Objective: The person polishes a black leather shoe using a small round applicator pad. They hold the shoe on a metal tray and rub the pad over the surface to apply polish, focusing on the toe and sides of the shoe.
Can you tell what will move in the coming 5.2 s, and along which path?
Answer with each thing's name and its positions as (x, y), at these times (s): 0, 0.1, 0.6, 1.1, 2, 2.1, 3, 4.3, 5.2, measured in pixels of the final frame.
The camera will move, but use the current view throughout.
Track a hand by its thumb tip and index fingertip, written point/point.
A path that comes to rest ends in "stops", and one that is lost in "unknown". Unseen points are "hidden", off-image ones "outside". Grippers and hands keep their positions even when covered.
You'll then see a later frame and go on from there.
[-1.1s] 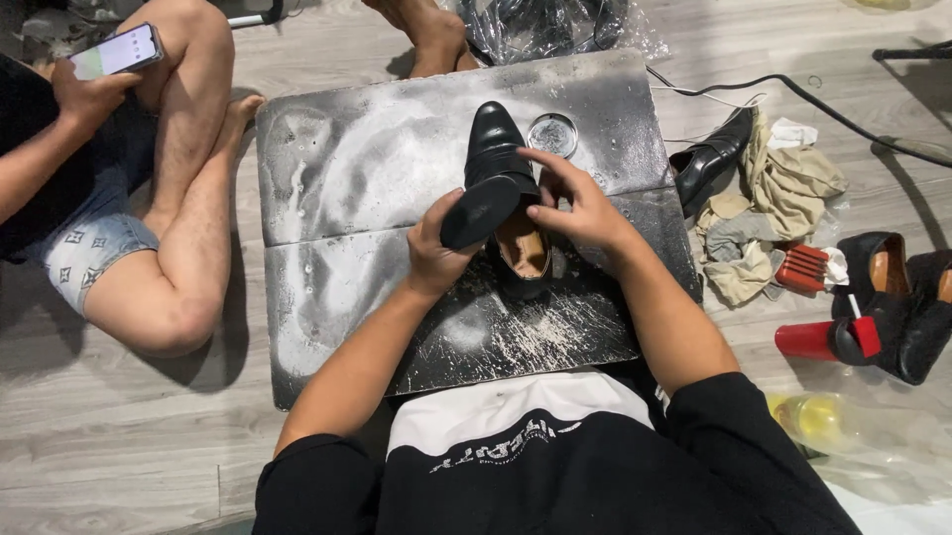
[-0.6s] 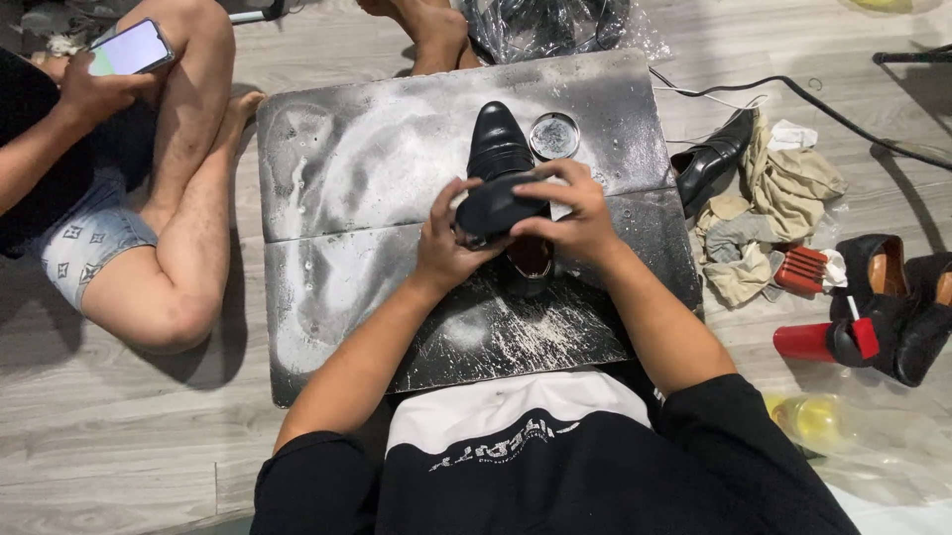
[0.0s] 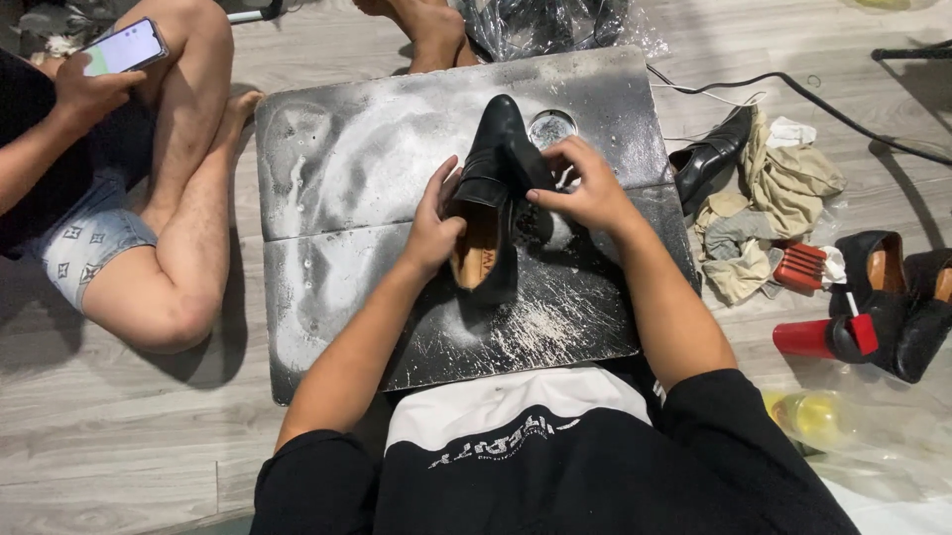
black oval polishing pad: (531, 171) (537, 157) (542, 153) (536, 158) (529, 190) (546, 162) (544, 156) (515, 184) (532, 181)
right hand: (528, 193)/(540, 153) (532, 185)/(546, 144) (516, 188)/(542, 122) (517, 194)/(534, 126) (515, 225)/(514, 149) (521, 200)/(536, 127) (524, 191)/(540, 121) (507, 213)/(508, 148) (530, 203)/(529, 143)

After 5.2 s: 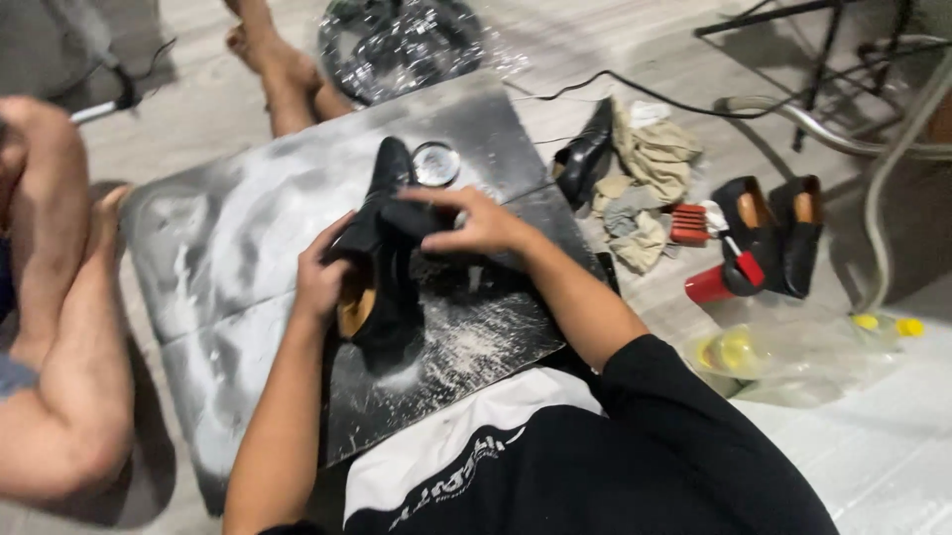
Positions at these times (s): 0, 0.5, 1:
black oval polishing pad: (412, 218) (422, 217) (427, 190)
right hand: (415, 240)/(399, 184) (423, 244)/(409, 185) (422, 223)/(420, 165)

